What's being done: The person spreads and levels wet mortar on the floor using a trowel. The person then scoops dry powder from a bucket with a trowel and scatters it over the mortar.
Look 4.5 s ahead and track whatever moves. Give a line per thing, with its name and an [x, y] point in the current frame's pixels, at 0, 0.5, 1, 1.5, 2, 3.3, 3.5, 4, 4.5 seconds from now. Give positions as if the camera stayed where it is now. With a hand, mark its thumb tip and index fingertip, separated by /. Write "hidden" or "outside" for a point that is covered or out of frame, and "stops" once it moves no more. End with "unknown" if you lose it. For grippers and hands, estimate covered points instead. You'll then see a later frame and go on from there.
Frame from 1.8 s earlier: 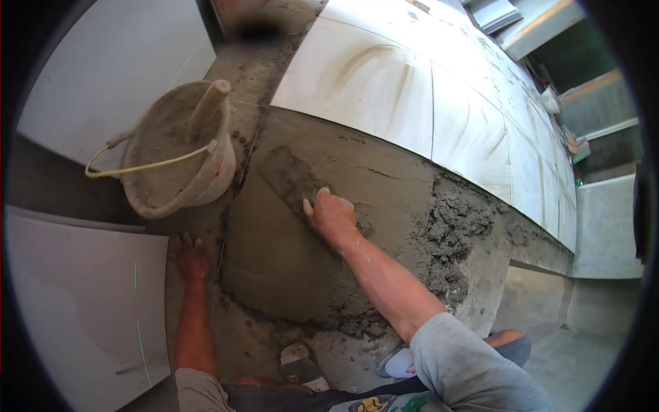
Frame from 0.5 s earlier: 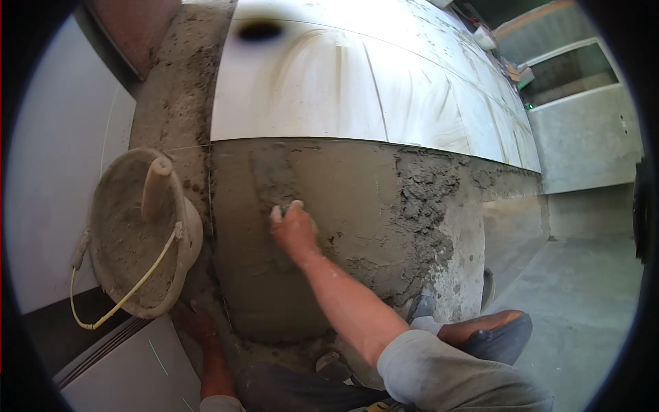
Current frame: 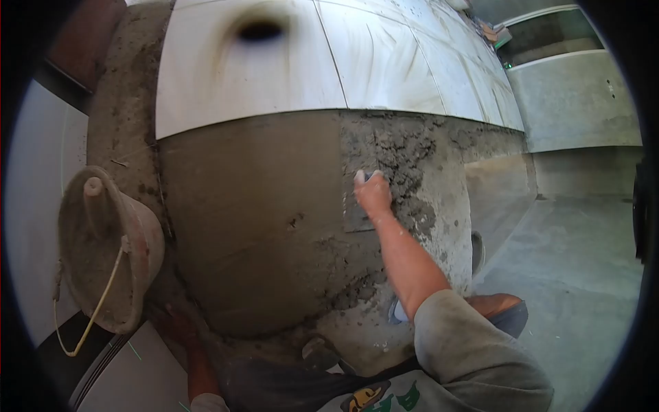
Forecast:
rectangular steel trowel with blue handle: [360, 185] [406, 220] [469, 194] [469, 229] [433, 214] [412, 260] [396, 257] [381, 283] [389, 257]
left hand: [166, 305]/[149, 305] [165, 304]/[148, 304] [164, 305]/[147, 304] [162, 331]/[150, 326] [275, 388]/[246, 389] [264, 344]/[238, 332] [238, 374]/[221, 357] [264, 368]/[244, 350] [247, 369]/[235, 351]
right hand: [358, 172]/[371, 180] [406, 222]/[417, 227] [472, 203]/[479, 201] [471, 240]/[474, 235] [432, 227]/[428, 218] [425, 276]/[426, 261] [408, 276]/[410, 263] [389, 291]/[394, 277] [401, 264]/[409, 252]

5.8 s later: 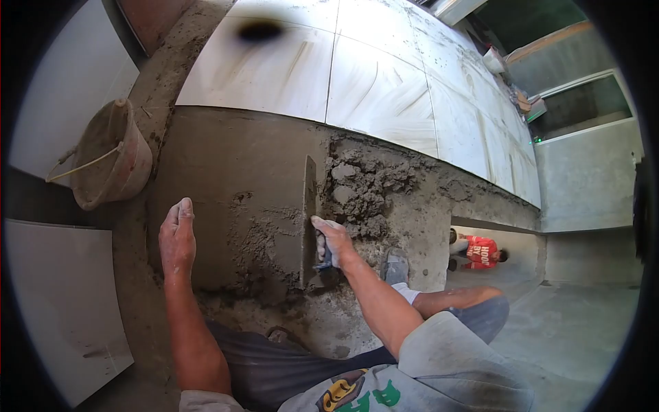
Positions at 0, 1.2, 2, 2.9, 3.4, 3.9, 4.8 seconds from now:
rectangular steel trowel with blue handle: [313, 225] [345, 192] [390, 201] [428, 213] [388, 190] [321, 163] [289, 264]
left hand: [185, 200]/[188, 203] [232, 189]/[223, 193] [208, 203]/[207, 206] [269, 189]/[262, 191] [256, 188]/[247, 192] [200, 223]/[200, 224] [184, 228]/[185, 229]
right hand: [315, 219]/[319, 231] [347, 185]/[351, 196] [402, 203]/[390, 201] [432, 228]/[424, 227] [400, 195]/[397, 201] [326, 157]/[336, 153] [295, 266]/[307, 269]

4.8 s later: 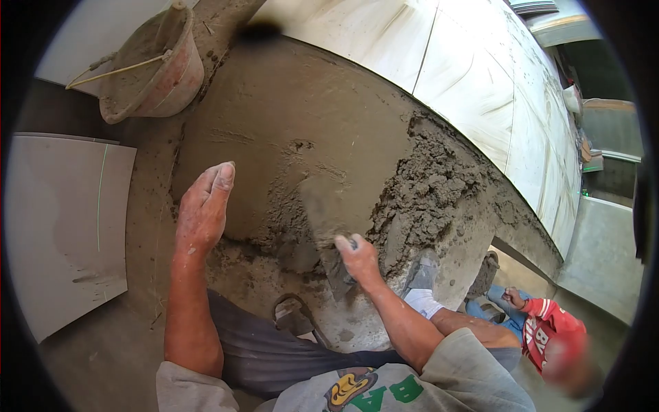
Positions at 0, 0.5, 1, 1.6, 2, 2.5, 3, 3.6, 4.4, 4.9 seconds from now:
rectangular steel trowel with blue handle: [332, 235] [326, 224] [254, 218] [287, 229] [328, 173] [269, 198] [381, 147] [235, 162] [388, 146] [320, 278]
left hand: [225, 166]/[225, 166] [175, 189]/[188, 184] [181, 180]/[194, 173] [187, 175]/[201, 174] [178, 184]/[195, 181] [144, 216]/[164, 205] [140, 227]/[159, 213] [107, 263]/[130, 243] [170, 239]/[181, 220] [205, 209]/[209, 189]
right hand: [338, 240]/[349, 247] [322, 232]/[328, 241] [254, 223]/[272, 228] [281, 241]/[296, 235] [333, 180]/[352, 180] [269, 204]/[282, 197] [377, 138]/[395, 143] [234, 157]/[254, 154] [387, 146]/[403, 147] [320, 289]/[328, 278]

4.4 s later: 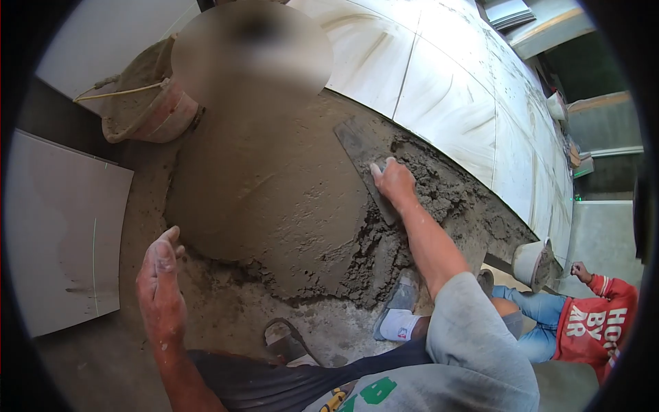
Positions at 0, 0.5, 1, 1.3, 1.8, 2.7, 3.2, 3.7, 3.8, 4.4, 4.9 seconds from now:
rectangular steel trowel with blue handle: [370, 170] [308, 301] [389, 239] [487, 217] [487, 248] [485, 233] [458, 258] [458, 199] [451, 170] [442, 156] [393, 174]
left hand: [159, 243]/[171, 232] [193, 222]/[198, 207] [298, 176]/[295, 167] [235, 177]/[237, 182] [304, 189]/[291, 182] [383, 184]/[368, 168] [372, 210]/[357, 191] [345, 194]/[326, 175] [325, 196]/[305, 178] [289, 238]/[272, 224] [302, 223]/[286, 207]
right hand: [369, 170]/[384, 170] [308, 312]/[316, 301] [393, 257]/[402, 245] [490, 237]/[495, 234] [479, 252]/[482, 257] [478, 243]/[481, 247] [456, 265]/[457, 272] [463, 213]/[467, 216] [453, 190]/[458, 191] [443, 168]/[450, 169] [396, 167]/[401, 177]

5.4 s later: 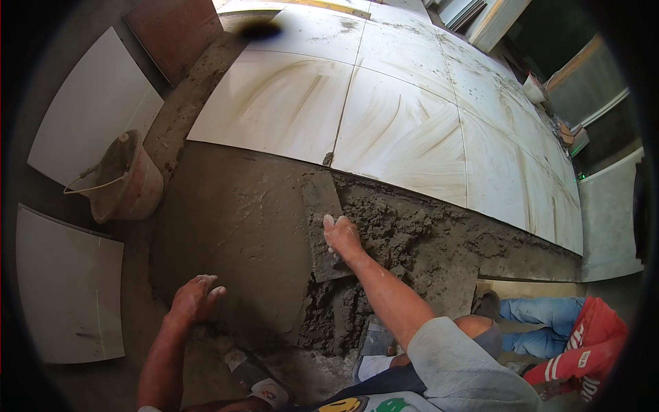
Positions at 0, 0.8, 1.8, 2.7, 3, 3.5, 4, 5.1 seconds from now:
rectangular steel trowel with blue handle: [325, 225] [300, 232] [352, 192] [317, 217] [276, 262] [274, 210] [248, 186] [202, 216]
left hand: [221, 291]/[213, 278] [217, 291]/[209, 278] [213, 285]/[204, 275] [186, 285]/[179, 276] [162, 286]/[154, 274] [150, 299]/[143, 290] [160, 350]/[155, 345] [166, 360]/[159, 355]
right hand: [325, 217]/[333, 230] [297, 228]/[312, 231] [353, 193]/[367, 195] [314, 212]/[330, 216] [277, 262]/[293, 258] [273, 211]/[290, 202] [245, 179]/[260, 172] [194, 212]/[207, 201]

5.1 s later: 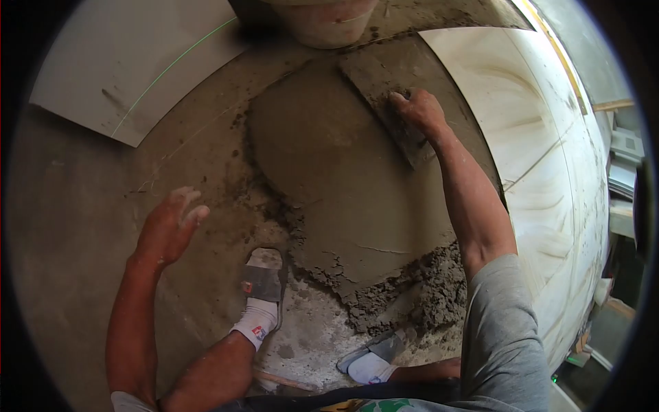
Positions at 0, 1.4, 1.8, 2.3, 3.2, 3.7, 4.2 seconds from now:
rectangular steel trowel with blue handle: [391, 108] [447, 219] [365, 313] [481, 354] [454, 370] [441, 306] [414, 265]
left hand: [201, 213]/[194, 195] [276, 157]/[265, 132] [300, 147]/[289, 121] [350, 149]/[340, 125] [359, 165]/[353, 137] [335, 160]/[312, 131] [244, 166]/[230, 150]
right hand: [392, 98]/[407, 101] [453, 215]/[456, 226] [375, 315]/[386, 306] [473, 360]/[474, 365] [449, 371]/[449, 371] [439, 329]/[450, 318] [409, 293]/[425, 283]

